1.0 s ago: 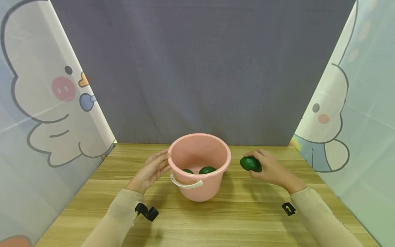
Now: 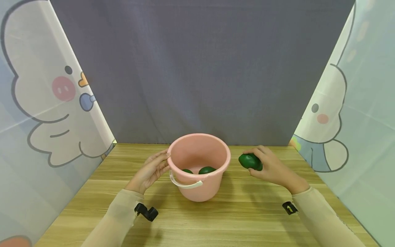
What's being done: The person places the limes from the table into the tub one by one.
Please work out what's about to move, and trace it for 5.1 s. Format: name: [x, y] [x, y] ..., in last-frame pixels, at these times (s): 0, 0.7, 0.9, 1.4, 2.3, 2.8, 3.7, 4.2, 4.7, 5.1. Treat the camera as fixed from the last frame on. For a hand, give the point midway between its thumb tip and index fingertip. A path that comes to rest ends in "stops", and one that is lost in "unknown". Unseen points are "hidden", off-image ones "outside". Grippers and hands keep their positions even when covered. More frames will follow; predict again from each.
dark green lime: [249, 161] [249, 160] [249, 159] [248, 157] [243, 153] [238, 151] [226, 151] [222, 151] [219, 151] [216, 152]
right hand: [249, 164] [248, 162] [248, 160] [247, 159] [242, 155] [236, 154] [225, 154] [221, 153] [217, 153] [215, 154]

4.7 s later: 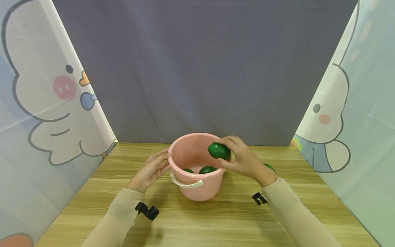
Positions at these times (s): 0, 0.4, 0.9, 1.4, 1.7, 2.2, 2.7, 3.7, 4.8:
dark green lime: [219, 151] [216, 152] [214, 153] [207, 168] stops
right hand: [218, 153] [215, 154] [212, 155] [213, 156] [214, 157] [221, 155] [230, 153] [239, 158] [259, 167]

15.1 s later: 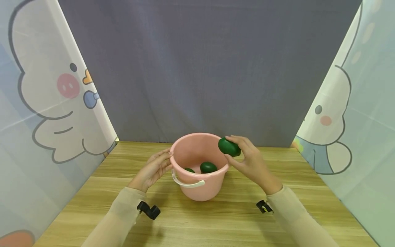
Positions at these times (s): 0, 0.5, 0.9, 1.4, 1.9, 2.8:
dark green lime: [229, 147] [224, 148] [221, 149] [217, 151] [213, 152] [196, 163]
right hand: [227, 149] [222, 150] [218, 150] [214, 153] stops

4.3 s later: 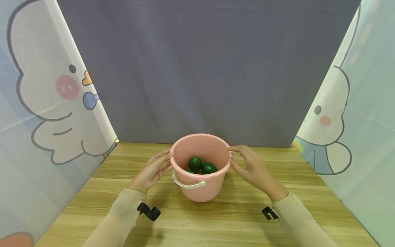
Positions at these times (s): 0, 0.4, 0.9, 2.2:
right hand: [231, 158] [237, 161] [245, 166] [253, 174]

